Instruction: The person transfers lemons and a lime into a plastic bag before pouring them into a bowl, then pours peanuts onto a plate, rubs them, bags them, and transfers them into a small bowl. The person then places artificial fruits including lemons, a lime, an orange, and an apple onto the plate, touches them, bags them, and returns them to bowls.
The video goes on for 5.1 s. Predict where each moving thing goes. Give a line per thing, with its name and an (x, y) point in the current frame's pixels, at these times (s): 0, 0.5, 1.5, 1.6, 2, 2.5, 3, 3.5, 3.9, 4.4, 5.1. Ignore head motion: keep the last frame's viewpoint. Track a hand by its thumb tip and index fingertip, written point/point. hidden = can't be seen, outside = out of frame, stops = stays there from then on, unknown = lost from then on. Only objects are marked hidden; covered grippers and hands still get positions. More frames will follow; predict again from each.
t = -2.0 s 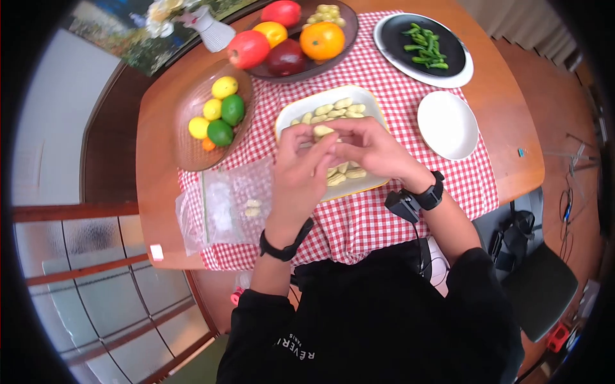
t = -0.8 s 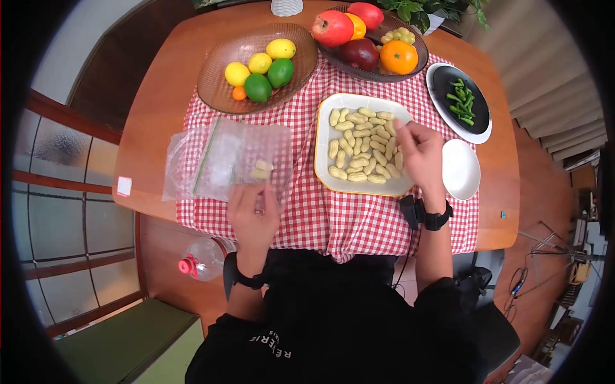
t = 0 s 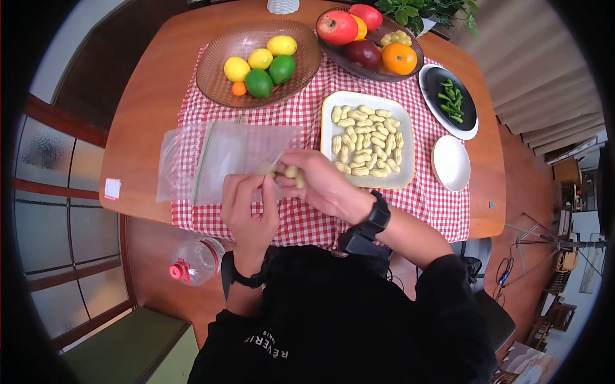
clear zip plastic bag: (244, 161) (244, 158) (248, 158) (250, 159) (249, 159) (246, 158) (247, 156) (250, 159) (256, 158) (260, 155) (260, 155)
handful of peanuts: (292, 175) (248, 147) (248, 147) (248, 147) (248, 147) (248, 147) (248, 147) hidden hidden hidden hidden
handful of peanuts: hidden hidden (379, 141) (384, 141) (395, 137) (393, 132) (270, 168) (265, 153) (265, 153) hidden hidden
left hand: (268, 177)/(264, 178) (261, 180)/(259, 181) (267, 180)/(266, 181) (269, 182)/(267, 181) (267, 177)/(265, 177) (269, 180)/(265, 181) (262, 178)/(260, 178) (277, 181)/(274, 181) (283, 185)/(280, 184) (342, 152)/(368, 114) (354, 167)/(368, 147)
right hand: (278, 155)/(278, 167) (308, 166)/(287, 148) (378, 149)/(370, 138) (383, 145)/(374, 135) (394, 135)/(389, 124) (378, 133)/(375, 120) (277, 176)/(267, 157) (366, 174)/(351, 152) (378, 155)/(366, 148) (394, 149)/(389, 134) (391, 145)/(389, 136)

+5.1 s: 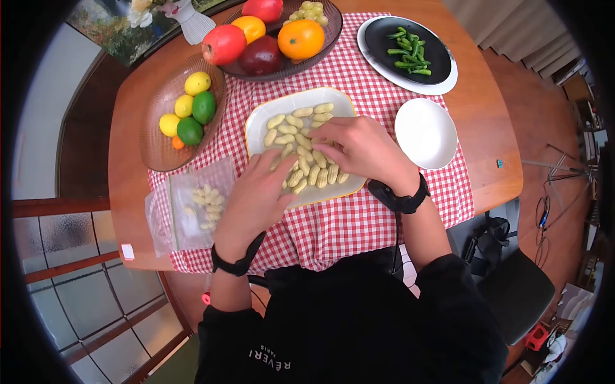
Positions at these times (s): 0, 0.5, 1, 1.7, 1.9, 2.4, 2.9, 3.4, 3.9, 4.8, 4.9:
clear zip plastic bag: (202, 202) (202, 202) (202, 202) (202, 202) (202, 202) (202, 204) (193, 216) (196, 216) (206, 210) stops
handful of peanuts: hidden (306, 164) (305, 165) (317, 145) (341, 132) (354, 108) (217, 214) (190, 213) hidden hidden hidden
left hand: (287, 188)/(294, 162) (288, 188)/(294, 161) (281, 179)/(287, 168) (327, 159)/(325, 131) (295, 181)/(286, 157) (233, 212)/(227, 218) (205, 226)/(202, 230) (201, 234)/(199, 237) (245, 231)/(236, 234) (291, 182)/(289, 154) (295, 185)/(294, 156)
right hand: (320, 149)/(316, 138) (332, 183)/(310, 169) (315, 168)/(308, 158) (323, 122)/(297, 123) (340, 106)/(320, 112) (343, 114)/(339, 120) (202, 204)/(190, 200) (216, 218)/(204, 201) (335, 174)/(322, 152) (328, 168)/(310, 148) (326, 178)/(306, 157)

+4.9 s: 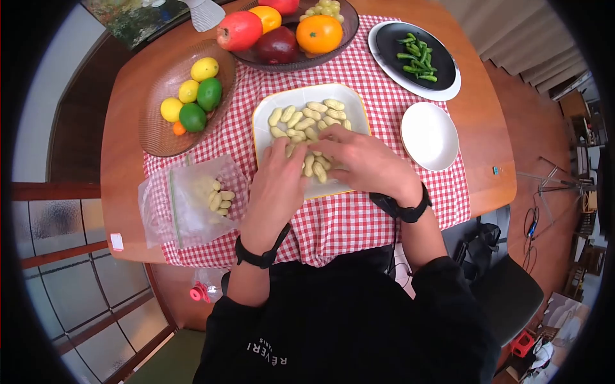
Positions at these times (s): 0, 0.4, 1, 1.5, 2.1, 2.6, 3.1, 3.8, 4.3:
handful of peanuts: (309, 152) (309, 155) (304, 133) (333, 137) (334, 127) (228, 197) (205, 214) hidden hidden
left hand: (302, 178)/(303, 149) (301, 167)/(302, 154) (293, 145)/(293, 127) (331, 147)/(337, 121) (273, 180)/(276, 163) (225, 220)/(215, 229) (207, 233)/(205, 246) (243, 227)/(237, 232) (306, 176)/(301, 147)
right hand: (334, 172)/(316, 150) (324, 158)/(319, 147) (314, 134)/(300, 116) (338, 112)/(312, 109) (336, 113)/(316, 102) (216, 194)/(211, 193) (216, 216)/(197, 209) (328, 159)/(307, 134) (333, 164)/(314, 145)

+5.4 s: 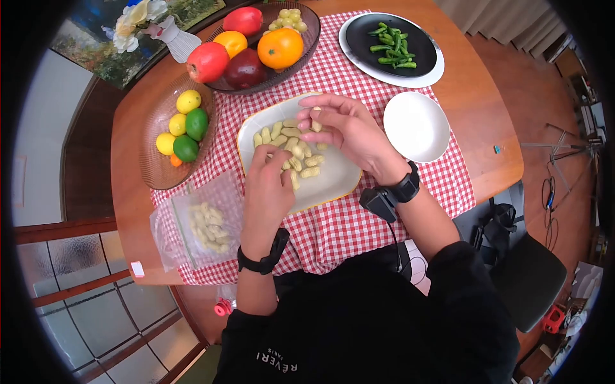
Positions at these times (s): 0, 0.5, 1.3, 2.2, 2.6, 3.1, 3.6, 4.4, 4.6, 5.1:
handful of peanuts: (315, 123) (317, 119) (315, 121) (304, 138) (306, 134) (221, 211) hidden hidden hidden hidden
handful of peanuts: hidden hidden hidden hidden hidden hidden hidden hidden (296, 160) (311, 144)
left hand: (286, 171)/(288, 154) (304, 168)/(302, 147) (281, 163)/(280, 151) (293, 159)/(287, 137) (240, 217)/(231, 218) (212, 229)/(207, 233) (217, 232)/(209, 236) (291, 190)/(287, 171) (289, 190)/(288, 175) (284, 183)/(285, 172)
right hand: (314, 111)/(300, 105) (316, 108)/(300, 102) (315, 112)/(301, 106) (311, 127)/(285, 122) (296, 144)/(282, 130) (215, 220)/(210, 211) (248, 216)/(229, 200) (322, 175)/(300, 165) (316, 171)/(301, 168) (303, 151)/(297, 142)

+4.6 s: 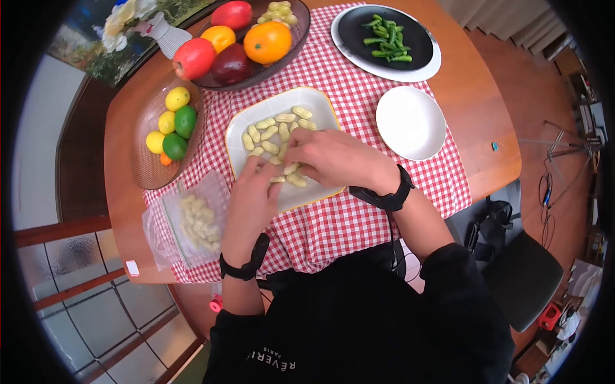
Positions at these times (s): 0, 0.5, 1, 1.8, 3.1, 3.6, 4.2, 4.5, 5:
clear zip plastic bag: (197, 219) (197, 219) (197, 219) (197, 219) (194, 225) (187, 229) (199, 227) stops
handful of peanuts: (284, 157) (299, 142) (292, 138) (282, 139) (228, 209) (193, 236) hidden hidden hidden
left hand: (278, 188)/(277, 173) (272, 182)/(274, 171) (266, 173)/(268, 161) (264, 154)/(262, 139) (197, 224)/(184, 213) (189, 236)/(178, 230) (225, 231)/(212, 225) (263, 214)/(251, 188) (279, 180)/(280, 168)
right hand: (305, 169)/(290, 166) (291, 149)/(285, 140) (299, 143)/(275, 134) (282, 147)/(274, 135) (212, 195)/(203, 201) (191, 231)/(180, 226) (315, 182)/(292, 154) (303, 176)/(282, 158) (308, 164)/(295, 159)

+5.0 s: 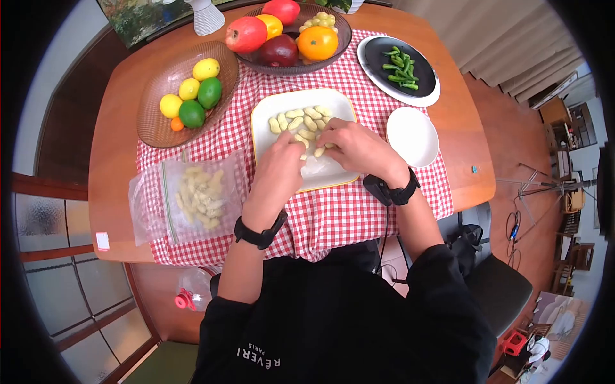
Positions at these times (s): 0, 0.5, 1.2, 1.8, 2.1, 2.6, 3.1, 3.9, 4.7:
clear zip plastic bag: (203, 196) (203, 196) (203, 196) (203, 196) (203, 196) (203, 196) (202, 195) (194, 198) (190, 202)
large handful of peanuts: (305, 122) (305, 122) (309, 130) (318, 125) (332, 124) (330, 118) (330, 122) (239, 195) (203, 199)
left hand: (297, 163)/(301, 153) (287, 164)/(297, 151) (296, 146)/(294, 119) (312, 129)/(308, 110) (327, 127)/(330, 100) (259, 184)/(251, 163) (234, 200)/(227, 212) (213, 203)/(210, 201) (199, 212)/(194, 218)
right hand: (329, 153)/(318, 146) (331, 156)/(317, 139) (319, 145)/(305, 118) (319, 102)/(296, 112) (328, 96)/(307, 104) (325, 89)/(310, 104) (313, 102)/(311, 113) (214, 181)/(217, 191) (200, 193)/(195, 195)

